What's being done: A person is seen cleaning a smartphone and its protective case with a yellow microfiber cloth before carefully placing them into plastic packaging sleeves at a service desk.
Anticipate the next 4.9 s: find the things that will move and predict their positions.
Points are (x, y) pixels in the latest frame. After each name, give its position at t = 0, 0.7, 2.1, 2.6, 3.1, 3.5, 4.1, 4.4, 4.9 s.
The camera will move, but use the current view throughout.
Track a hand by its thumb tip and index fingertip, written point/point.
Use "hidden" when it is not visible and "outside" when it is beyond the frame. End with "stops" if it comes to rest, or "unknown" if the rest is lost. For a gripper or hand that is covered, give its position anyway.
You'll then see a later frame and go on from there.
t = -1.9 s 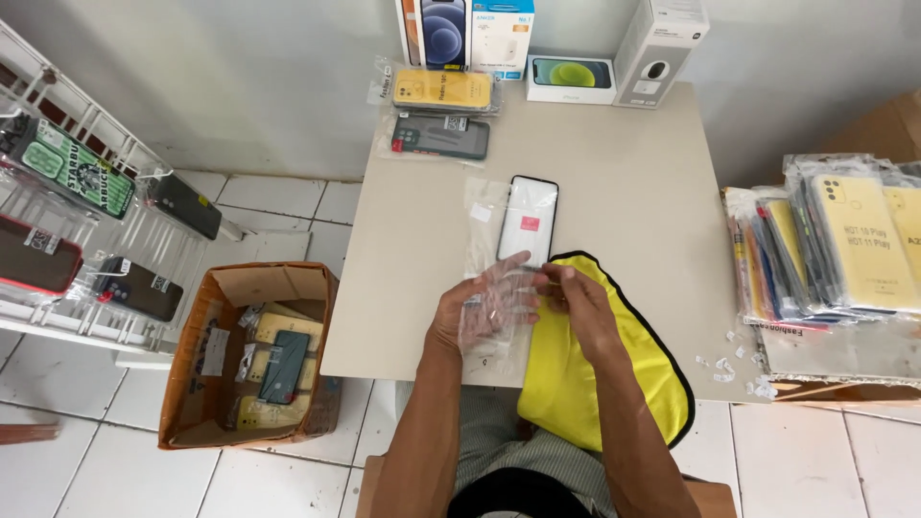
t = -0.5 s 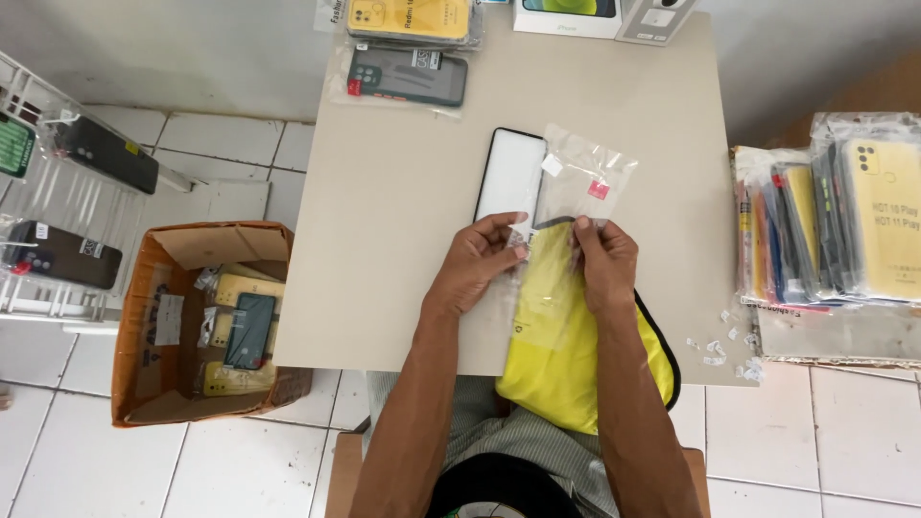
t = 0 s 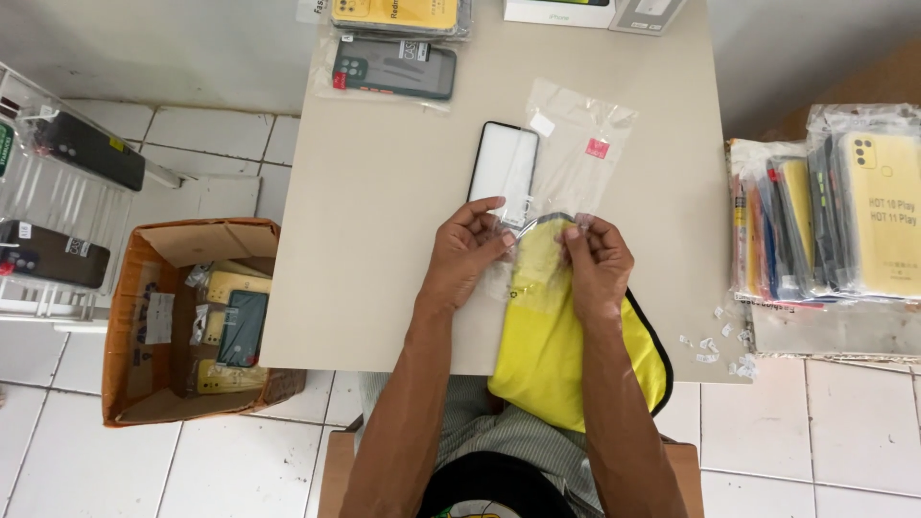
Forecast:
clear plastic sleeve: (564, 194) (574, 161) (523, 151) (516, 149) (470, 173) (465, 174) (389, 196) (381, 196) (389, 195)
yellow microfiber cloth: (573, 334) (573, 334) (573, 334) (573, 334) (573, 334) (573, 334) (573, 334) (577, 342) (585, 348)
left hand: (514, 239)/(501, 200) (504, 229)/(505, 202) (503, 215)/(515, 229) (482, 207)/(509, 202) (451, 198)/(477, 173) (458, 204)/(496, 180) (372, 208)/(417, 166) (360, 209)/(410, 167) (363, 206)/(415, 164)
right hand: (568, 230)/(575, 218) (560, 239)/(596, 206) (569, 230)/(565, 212) (556, 234)/(548, 217) (496, 276)/(514, 249) (481, 285)/(476, 266) (496, 272)/(508, 248) (536, 254)/(538, 240) (470, 227)/(524, 174)

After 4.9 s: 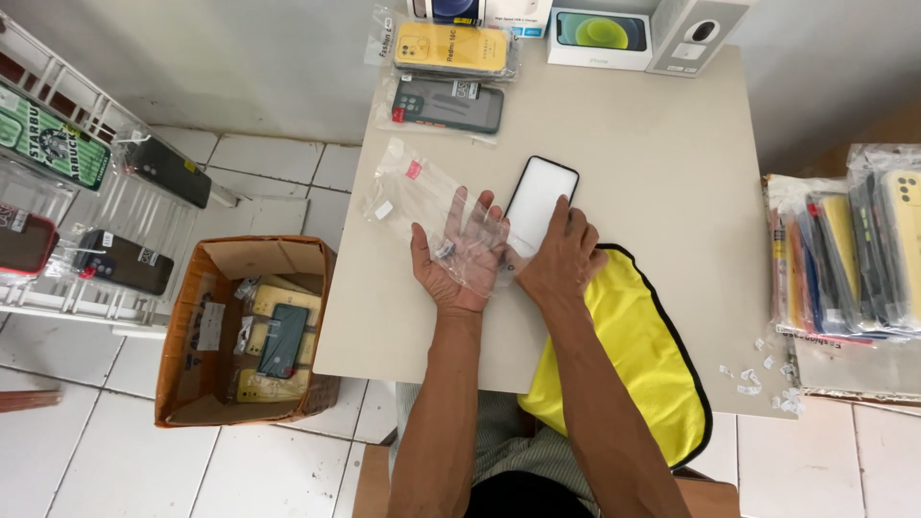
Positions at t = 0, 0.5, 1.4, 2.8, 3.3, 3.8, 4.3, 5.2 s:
clear plastic sleeve: (436, 216) (448, 206) (459, 204) (491, 206) (506, 215) (525, 232) (560, 311) (566, 349)
black phone case with white insert: (540, 210) (530, 201) (603, 293) (516, 259) (506, 212) (524, 228) (565, 333) (565, 356)
left hand: (413, 224)/(461, 188) (421, 219)/(476, 185) (453, 209)/(497, 190) (464, 201)/(519, 190) (488, 201)/(527, 209) (493, 206)/(543, 227) (549, 322)/(534, 261) (565, 240)/(556, 273)
right hand: (508, 248)/(561, 200) (520, 250)/(554, 195) (636, 360)/(645, 265) (539, 323)/(542, 282) (511, 270)/(545, 222) (561, 278)/(554, 253) (618, 269)/(600, 279) (617, 253)/(595, 278)

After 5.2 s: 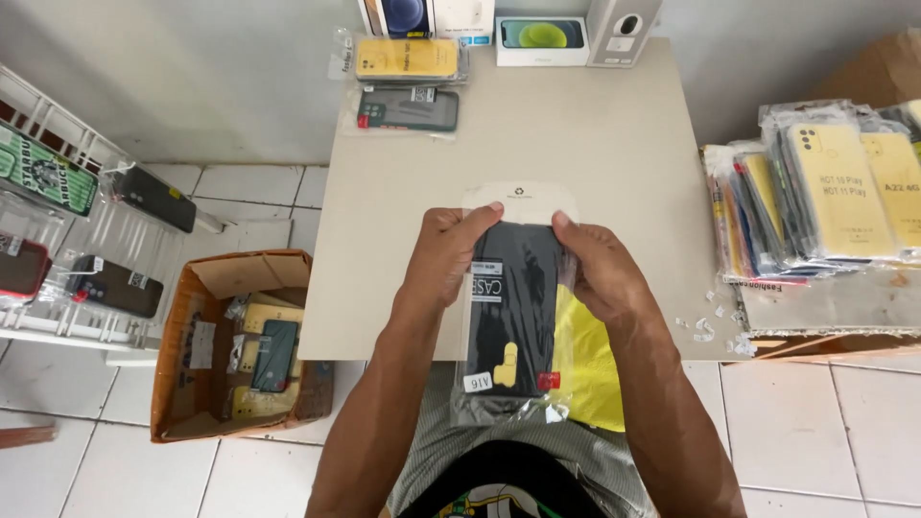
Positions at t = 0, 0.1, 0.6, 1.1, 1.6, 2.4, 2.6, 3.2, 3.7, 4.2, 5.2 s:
clear plastic sleeve: (515, 305) (512, 283) (529, 210) (551, 192) (498, 233) (500, 221) (498, 230) stops
black phone case with white insert: (512, 308) (511, 283) (526, 225) (541, 213) (496, 251) (496, 224) (494, 232) stops
left hand: (502, 208)/(498, 238) (483, 190)/(481, 219) (397, 262)/(406, 257) (498, 437)/(530, 438) (491, 203)/(495, 201) (486, 272)/(491, 262) (479, 284)/(485, 278) (471, 262)/(478, 260) (471, 260)/(475, 255) (471, 254)/(464, 260) (499, 294)/(460, 259)
right hand: (550, 216)/(536, 241) (520, 257)/(534, 260) (534, 278)/(532, 262) (537, 266)/(538, 250) (510, 296)/(512, 273) (504, 270)/(503, 259) (506, 285)/(500, 279) (528, 269)/(515, 265) (532, 267)/(541, 265) (535, 267)/(523, 260) (503, 298)/(524, 257)

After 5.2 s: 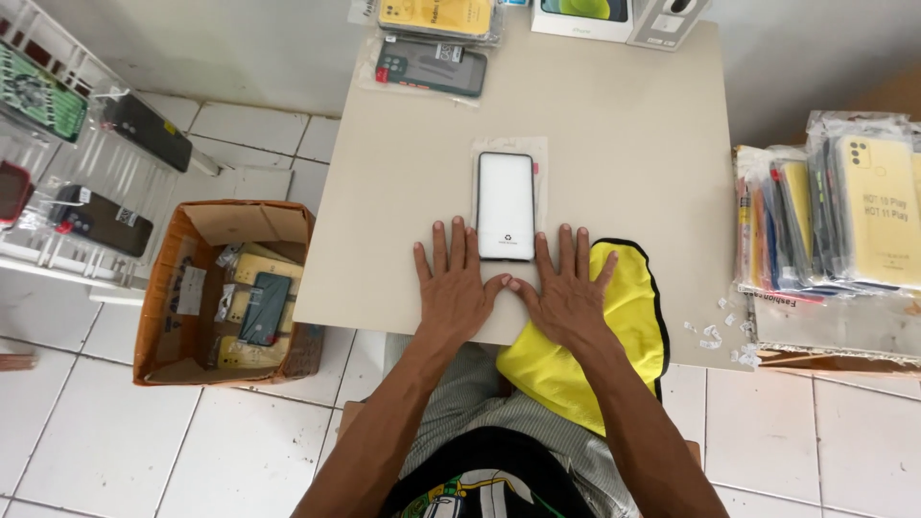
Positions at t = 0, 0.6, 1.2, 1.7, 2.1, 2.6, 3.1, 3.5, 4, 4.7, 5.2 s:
clear plastic sleeve: (509, 203) (509, 203) (509, 203) (509, 203) (509, 203) (509, 203) (509, 203) (509, 203) (509, 203) (510, 196) (492, 280)
black phone case with white insert: (507, 207) (507, 207) (507, 207) (507, 207) (507, 207) (507, 207) (507, 207) (507, 207) (507, 207) (507, 200) (490, 283)
left hand: (510, 273)/(472, 231) (492, 273)/(472, 229) (520, 294)/(511, 247) (522, 289)/(511, 247) (522, 292)/(519, 242) (509, 285)/(486, 232) (510, 285)/(476, 231) (514, 293)/(473, 234) (523, 302)/(474, 229) (557, 295)/(524, 237) (459, 352)/(501, 327)
right hand: (512, 278)/(538, 238) (553, 282)/(577, 234) (503, 291)/(520, 250) (528, 282)/(532, 243) (523, 287)/(537, 246) (526, 280)/(536, 239) (514, 280)/(536, 235) (513, 285)/(538, 238) (504, 289)/(538, 234) (584, 256)/(595, 213) (595, 259)/(602, 213)

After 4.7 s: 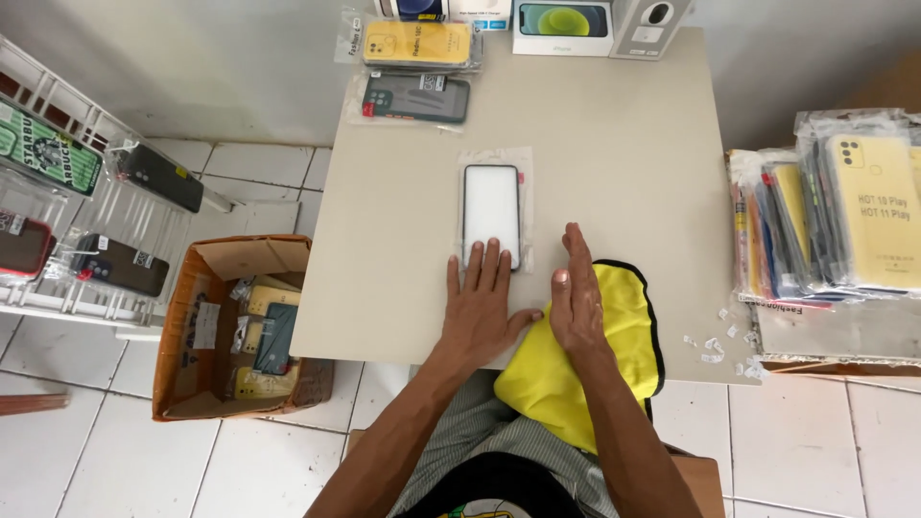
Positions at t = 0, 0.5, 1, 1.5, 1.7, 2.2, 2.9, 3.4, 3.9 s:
clear plastic sleeve: (495, 213) (483, 297) (465, 247) (489, 230) (489, 222) stops
black phone case with white insert: (491, 217) (479, 301) (464, 248) (487, 233) (487, 223) stops
yellow microfiber cloth: (583, 360) (583, 360) (583, 360) (583, 360) (581, 359) (570, 366) (538, 288) (535, 277) (555, 301)
left hand: (541, 310)/(507, 254) (447, 373)/(486, 347) (420, 290)/(412, 272) (477, 284)/(459, 267) (468, 319)/(436, 290) (524, 333)/(497, 273) (503, 323)/(498, 288) (497, 324)/(496, 296) (496, 326)/(484, 278)
right hand: (562, 271)/(572, 227) (569, 274)/(578, 227) (571, 274)/(581, 227) (571, 273)/(574, 252) (554, 275)/(579, 253) (561, 310)/(555, 288) (466, 258)/(455, 219) (462, 203)/(463, 169) (471, 262)/(465, 223)

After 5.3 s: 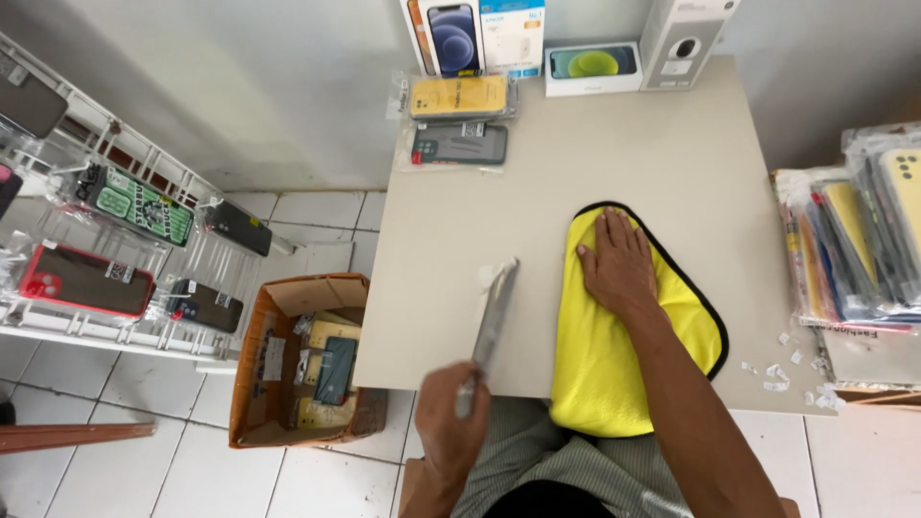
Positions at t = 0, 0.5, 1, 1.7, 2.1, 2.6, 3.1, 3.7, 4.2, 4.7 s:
clear plastic sleeve: (491, 328) (525, 279) (522, 279) (524, 272) (524, 266) (519, 268) (519, 268) (519, 268) (519, 268) (515, 335)
black phone case with white insert: (491, 331) (523, 282) (522, 276) (522, 276) (522, 276) (522, 276) (522, 276) (522, 276) (522, 276) (514, 341)
yellow microfiber cloth: (630, 319) (630, 322) (627, 323) (604, 320) (604, 320) (610, 324) (596, 321) (550, 304) (572, 284) (612, 298)
left hand: (481, 376)/(480, 368) (518, 340)/(462, 318) (552, 368)/(527, 326) (548, 361)/(534, 316) (548, 359)/(532, 314) (550, 355)/(533, 308) (554, 355)/(537, 312) (551, 360)/(526, 313) (548, 356)/(529, 310) (496, 408)/(513, 391)
right hand: (583, 245)/(600, 216) (589, 245)/(602, 219) (602, 242)/(601, 232) (545, 234)/(550, 226) (549, 231)/(554, 221) (593, 269)/(590, 254) (563, 270)/(551, 261) (503, 310)/(486, 283) (536, 238)/(534, 210) (596, 222)/(606, 197)

